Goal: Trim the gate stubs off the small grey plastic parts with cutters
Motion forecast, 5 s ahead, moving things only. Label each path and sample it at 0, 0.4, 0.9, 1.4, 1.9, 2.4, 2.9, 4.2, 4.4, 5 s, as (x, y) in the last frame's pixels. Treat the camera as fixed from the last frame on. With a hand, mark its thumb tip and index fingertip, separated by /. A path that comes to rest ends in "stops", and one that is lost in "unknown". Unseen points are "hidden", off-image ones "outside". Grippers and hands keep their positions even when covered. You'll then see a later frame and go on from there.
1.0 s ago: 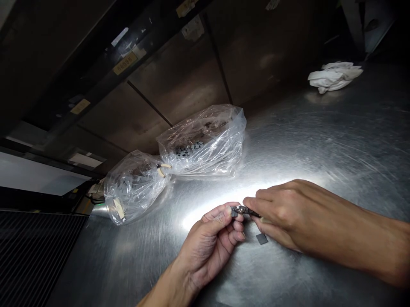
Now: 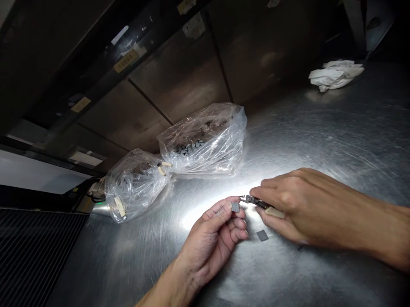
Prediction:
beige-handled cutters: (259, 203) (260, 202) (260, 202) (261, 209) (260, 216) (260, 217) (259, 217) (260, 209) (260, 211) (271, 189)
left hand: (239, 206)/(240, 202) (239, 206)/(239, 207) (237, 205)/(237, 205) (237, 205)/(237, 201) (241, 208)/(241, 202) (242, 208)/(242, 203) (242, 209)/(241, 203) (235, 206)/(234, 213) (235, 206)/(235, 208) (233, 204)/(239, 205)
right hand: (264, 205)/(265, 209) (264, 204)/(269, 210) (263, 204)/(269, 209) (262, 211)/(267, 216) (261, 220)/(264, 227) (262, 222)/(265, 228) (264, 224)/(267, 231) (261, 214)/(270, 219) (263, 215)/(270, 220) (270, 196)/(274, 198)

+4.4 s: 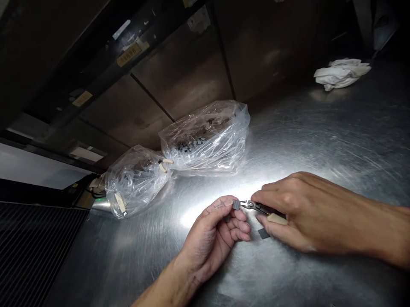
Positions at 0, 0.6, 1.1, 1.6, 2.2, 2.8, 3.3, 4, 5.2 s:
beige-handled cutters: (262, 209) (273, 187) (266, 197) (262, 213) (258, 213) (257, 212) (258, 213) (270, 192) hidden
small grey plastic part: (236, 205) (234, 203) (235, 203) (237, 206) (238, 207) (238, 207) (238, 207) (238, 205) (231, 240)
small grey plastic part: (263, 233) (263, 233) (263, 233) (263, 233) (263, 233) (263, 233) (263, 233) (263, 233) (242, 215)
left hand: (237, 203)/(237, 205) (235, 201)/(241, 203) (235, 204)/(239, 205) (240, 205)/(239, 202) (242, 206)/(242, 205) (241, 205)/(243, 206) (242, 205)/(244, 206) (242, 203)/(241, 206) (249, 216)/(257, 229)
right hand: (265, 212)/(272, 218) (272, 194)/(276, 196) (265, 202)/(274, 207) (260, 218)/(261, 220) (262, 218)/(258, 221) (261, 218)/(258, 219) (262, 217)/(260, 222) (265, 201)/(271, 209) unknown

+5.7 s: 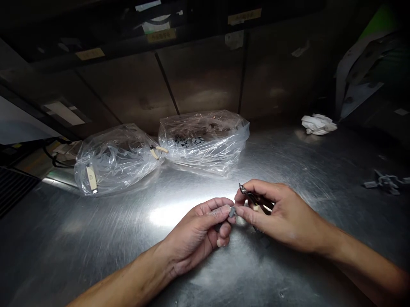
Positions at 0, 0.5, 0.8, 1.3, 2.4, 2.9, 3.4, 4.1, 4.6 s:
beige-handled cutters: (256, 200) (255, 202) (254, 202) (245, 212) (241, 211) (240, 210) (246, 210) stops
small grey plastic part: (233, 211) (232, 213) (234, 215) (228, 205) stops
left hand: (236, 209)/(237, 210) (238, 210)/(235, 215) (238, 208)/(237, 219) (231, 200)/(234, 202) stops
right hand: (236, 208)/(237, 212) (238, 213)/(238, 214) (238, 213)/(238, 214) (248, 211)/(239, 212) (246, 209)/(240, 215) (244, 210)/(239, 216) (249, 212)/(245, 216) stops

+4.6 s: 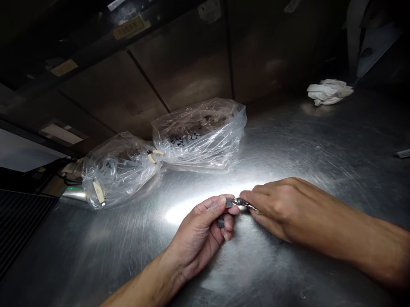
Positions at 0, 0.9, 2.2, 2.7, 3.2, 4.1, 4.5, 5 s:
beige-handled cutters: (249, 206) (250, 209) (245, 208) (245, 208) (253, 206) (245, 211) (243, 210) (241, 209)
left hand: (231, 200)/(234, 200) (232, 198)/(234, 206) (233, 198)/(233, 215) (231, 198)/(232, 216) (231, 198)/(231, 207) (234, 201)/(235, 207) (231, 199)/(234, 204) (231, 199)/(232, 204)

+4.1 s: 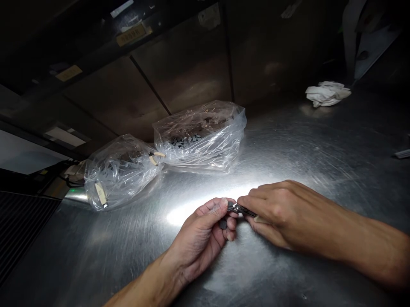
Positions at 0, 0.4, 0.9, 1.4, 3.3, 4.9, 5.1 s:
beige-handled cutters: (246, 211) (244, 210) (242, 210) (247, 201) (268, 172) (260, 168) (260, 181)
small grey plastic part: (231, 206) (228, 206) (228, 206) (228, 204) (226, 221) hidden (225, 223)
left hand: (235, 202)/(236, 207) (232, 199)/(234, 204) (232, 199)/(233, 204) (232, 200)/(232, 204) (237, 208)/(239, 210) (241, 213)/(240, 207) (233, 208)/(233, 204)
right hand: (252, 213)/(248, 217) (251, 210)/(250, 216) (251, 210)/(250, 217) (252, 204)/(250, 209) (256, 153)/(235, 154) (261, 147)/(236, 158) (249, 178)/(234, 172)

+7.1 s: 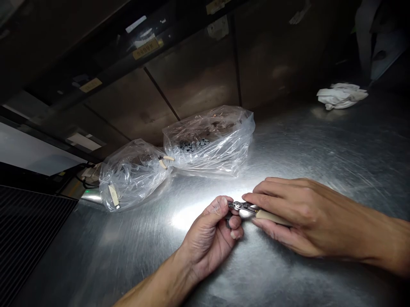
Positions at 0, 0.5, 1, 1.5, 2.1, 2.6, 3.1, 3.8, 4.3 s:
beige-handled cutters: (258, 211) (257, 211) (257, 212) (258, 212) (259, 212) (258, 211) (260, 205) (262, 201) (260, 210)
right hand: (257, 218)/(256, 216) (258, 217)/(257, 216) (258, 218)/(258, 217) (259, 218)/(249, 213) (259, 219)/(251, 217) (258, 218)/(251, 220) (259, 212)/(253, 213) (261, 207)/(254, 203) (262, 212)/(250, 201)

